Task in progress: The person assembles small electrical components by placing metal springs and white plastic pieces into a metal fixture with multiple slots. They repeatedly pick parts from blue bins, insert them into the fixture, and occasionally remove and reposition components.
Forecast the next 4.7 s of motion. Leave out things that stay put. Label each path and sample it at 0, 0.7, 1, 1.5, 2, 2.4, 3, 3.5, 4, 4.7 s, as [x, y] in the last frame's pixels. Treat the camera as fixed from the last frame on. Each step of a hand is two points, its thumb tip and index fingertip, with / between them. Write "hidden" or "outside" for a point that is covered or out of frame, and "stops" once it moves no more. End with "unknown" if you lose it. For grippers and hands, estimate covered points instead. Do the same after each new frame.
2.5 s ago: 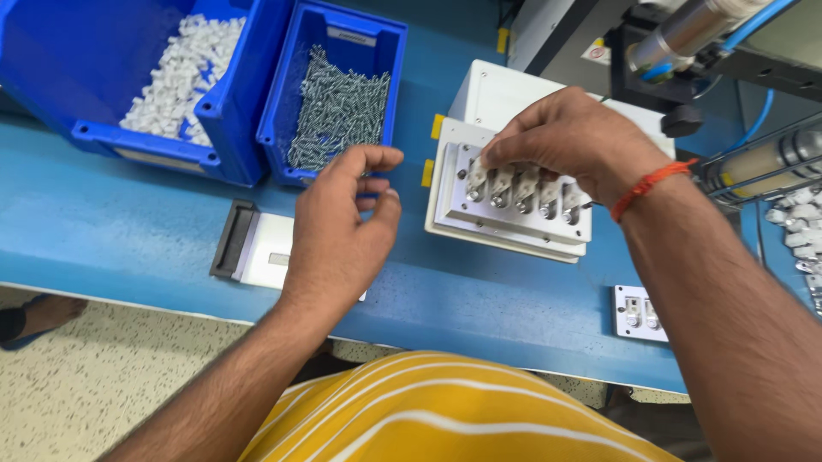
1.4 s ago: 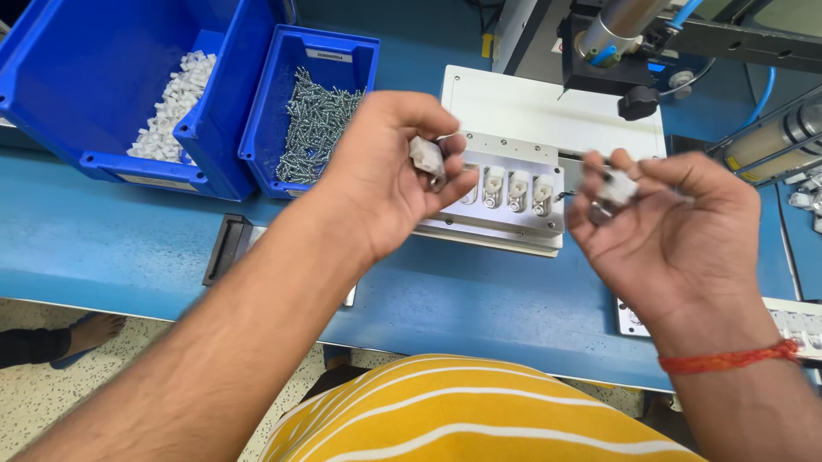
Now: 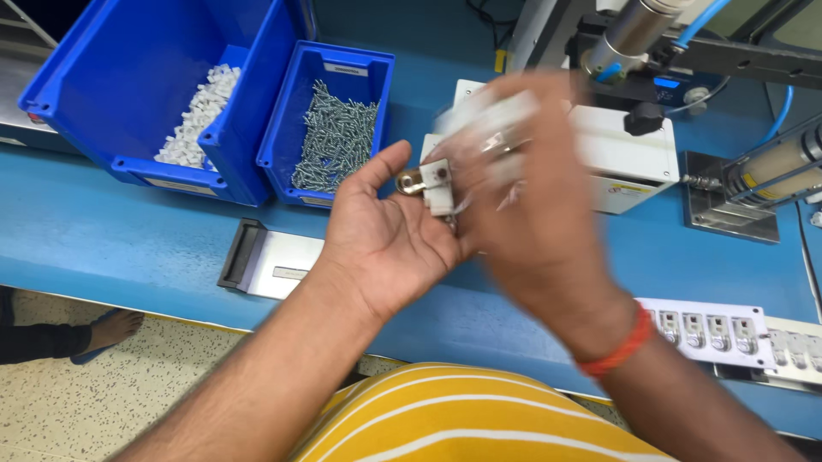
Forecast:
five-slot metal fixture plate: [505, 202] [505, 202] [505, 202] [505, 202] [497, 198] [502, 197] [493, 182] [674, 283] [766, 276] [761, 272]
white plastic and metal switch component: [433, 184] [67, 255] hidden hidden hidden hidden hidden hidden hidden hidden
white plastic and metal switch component: [441, 203] [73, 258] hidden hidden hidden hidden hidden hidden hidden hidden
bunch of white switch components: [495, 135] [77, 256] hidden hidden hidden hidden hidden hidden hidden hidden
left hand: [402, 146]/[455, 141] [46, 245]/[78, 223] outside/[34, 238] [90, 204]/[94, 204] [227, 263]/[223, 218] [238, 266]/[215, 213] [354, 306]/[321, 255] [379, 355]/[338, 315] [390, 326]/[358, 281] [408, 302]/[372, 244]
right hand: [475, 157]/[488, 124] [309, 269]/[317, 211] [354, 314]/[364, 264] [308, 312]/[328, 271] [437, 234]/[446, 147] [467, 238]/[469, 160] [496, 228]/[501, 146] [667, 351]/[671, 253] [720, 287]/[738, 231] [714, 375]/[688, 299]

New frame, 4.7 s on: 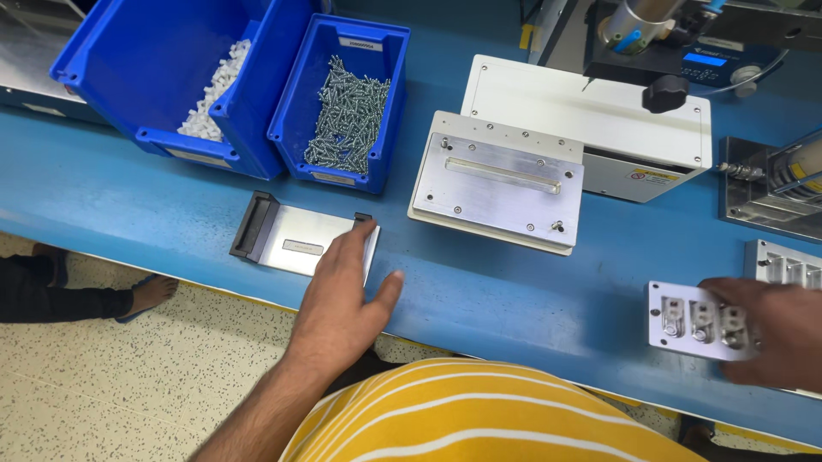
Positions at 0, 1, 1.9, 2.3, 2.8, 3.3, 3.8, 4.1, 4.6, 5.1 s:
five-slot metal fixture plate: [713, 323] [497, 175] stops
bunch of small metal springs: hidden hidden hidden hidden hidden [343, 110] [337, 98] [337, 101] [329, 90] [362, 152]
left hand: [398, 278]/[367, 219] [426, 293]/[436, 185] [377, 347]/[334, 253] [343, 201]/[343, 178] [382, 152]/[376, 108] [341, 99]/[347, 97] [335, 80]/[350, 83] [333, 82]/[351, 87] [325, 75]/[336, 70] [362, 149]/[382, 152]
right hand: [726, 376]/[706, 294] [493, 237]/[503, 139] outside [591, 264]/[606, 243] [533, 352]/[576, 294] [531, 352]/[571, 294] [531, 353]/[572, 296] [531, 353]/[571, 295] [531, 355]/[572, 298] [515, 318]/[524, 320]

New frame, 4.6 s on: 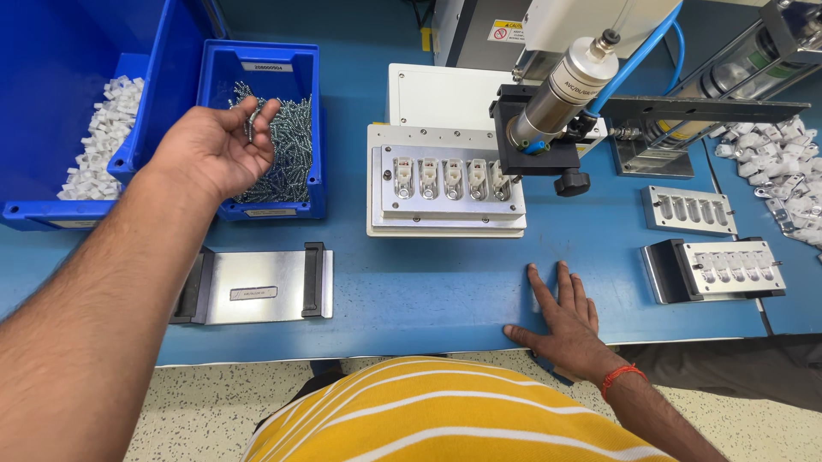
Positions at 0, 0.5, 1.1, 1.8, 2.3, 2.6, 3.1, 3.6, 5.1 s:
bunch of small metal springs: [253, 122] [321, 184] [454, 243] [461, 231] [479, 230] [511, 247] [520, 249] [514, 243] [472, 200]
small metal spring: hidden hidden hidden [494, 254] [651, 145] hidden hidden hidden hidden
left hand: [246, 106]/[256, 100] [320, 181]/[340, 179] [465, 259]/[463, 242] [478, 231]/[480, 243] [493, 236]/[501, 247] [525, 249]/[530, 253] [545, 263]/[531, 253] [535, 256]/[525, 245] [515, 206]/[518, 217]
right hand: [508, 334]/[528, 273] [499, 308]/[505, 307] [490, 268]/[474, 256] [530, 255]/[516, 252] [667, 151]/[670, 140] [596, 163]/[597, 149] [580, 173]/[579, 156] [596, 161]/[583, 139] [553, 215]/[536, 201]

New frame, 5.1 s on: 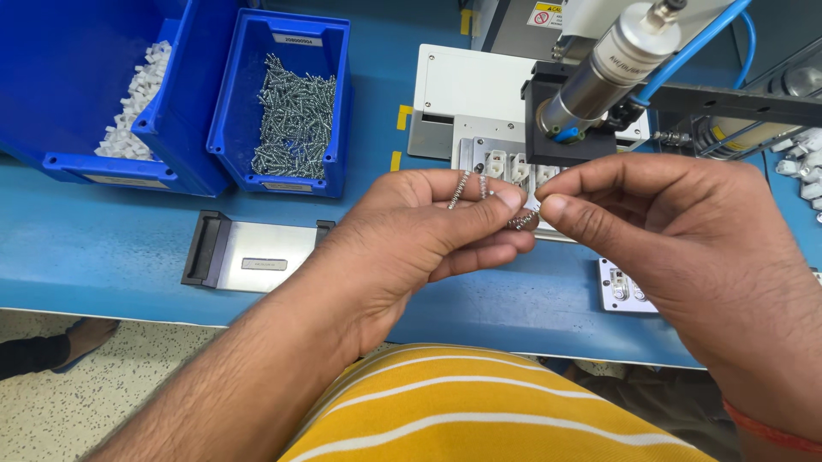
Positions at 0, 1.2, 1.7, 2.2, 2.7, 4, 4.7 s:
bunch of small metal springs: [470, 189] [448, 200] [452, 197] [431, 209] [366, 192] [391, 207] [379, 195]
small metal spring: [524, 219] hidden [488, 197] [462, 213] [515, 131] hidden hidden
left hand: [514, 199]/[519, 212] [478, 199]/[494, 224] [463, 196]/[488, 221] [452, 207]/[475, 227] [378, 185]/[408, 200] [422, 209]/[439, 221] [382, 204]/[412, 199]
right hand: [559, 214]/[544, 198] [497, 201]/[509, 193] [501, 202]/[500, 180] [475, 226]/[472, 200] [524, 149]/[533, 128] [441, 221]/[429, 196] [479, 158]/[484, 147]

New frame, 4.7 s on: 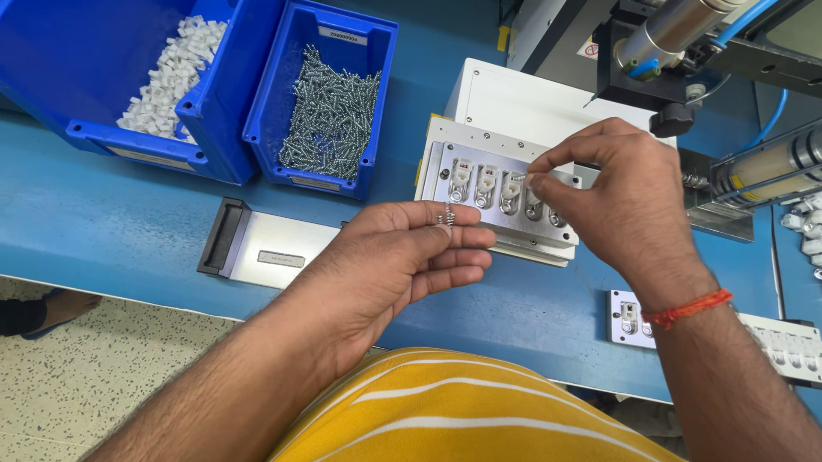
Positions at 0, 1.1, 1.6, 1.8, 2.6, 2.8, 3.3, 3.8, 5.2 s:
bunch of small metal springs: [446, 217] [464, 201] [442, 206] [436, 207] [440, 206] [441, 209] [380, 196] [356, 200] hidden
left hand: [451, 228]/[476, 224] [471, 206]/[482, 206] [441, 209]/[467, 221] [437, 210]/[460, 227] [445, 207]/[459, 224] [452, 214]/[468, 232] [394, 195]/[409, 202] [362, 199]/[379, 199] [163, 22]/[206, 42]
right hand: [535, 188]/[542, 177] [516, 202]/[508, 186] [505, 179]/[509, 163] [495, 188]/[500, 173] [489, 211]/[485, 183] [475, 231]/[469, 210] [491, 163]/[499, 148] [465, 176]/[471, 161] [523, 274]/[523, 259]

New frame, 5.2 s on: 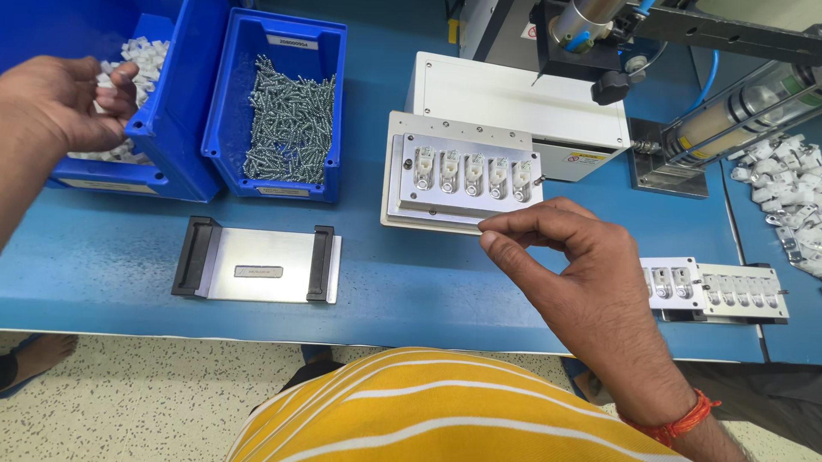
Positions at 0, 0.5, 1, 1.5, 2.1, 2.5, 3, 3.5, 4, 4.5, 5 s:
handful of white plastic pieces: [108, 82] [43, 48] [227, 136] [431, 234] [341, 264] [261, 207] hidden hidden hidden hidden hidden
small white plastic piece: hidden hidden [467, 191] [553, 162] [524, 168] stops
left hand: [101, 43]/[150, 59] [44, 0]/[83, 15] [445, 158]/[407, 219] [448, 169]/[461, 211] [343, 216]/[361, 232] [278, 159]/[282, 173] [283, 125]/[275, 119] [276, 138]/[271, 134] [275, 140]/[267, 136] [288, 132]/[271, 132] [280, 138]/[271, 132]
right hand: [488, 245]/[486, 231] [471, 244]/[467, 231] [498, 212]/[474, 178] [557, 175]/[561, 160] [529, 176]/[535, 165] [527, 178]/[533, 155] [570, 193]/[579, 166] [589, 209]/[594, 185] [595, 225]/[599, 197] [581, 214]/[583, 188] [590, 224]/[591, 197]

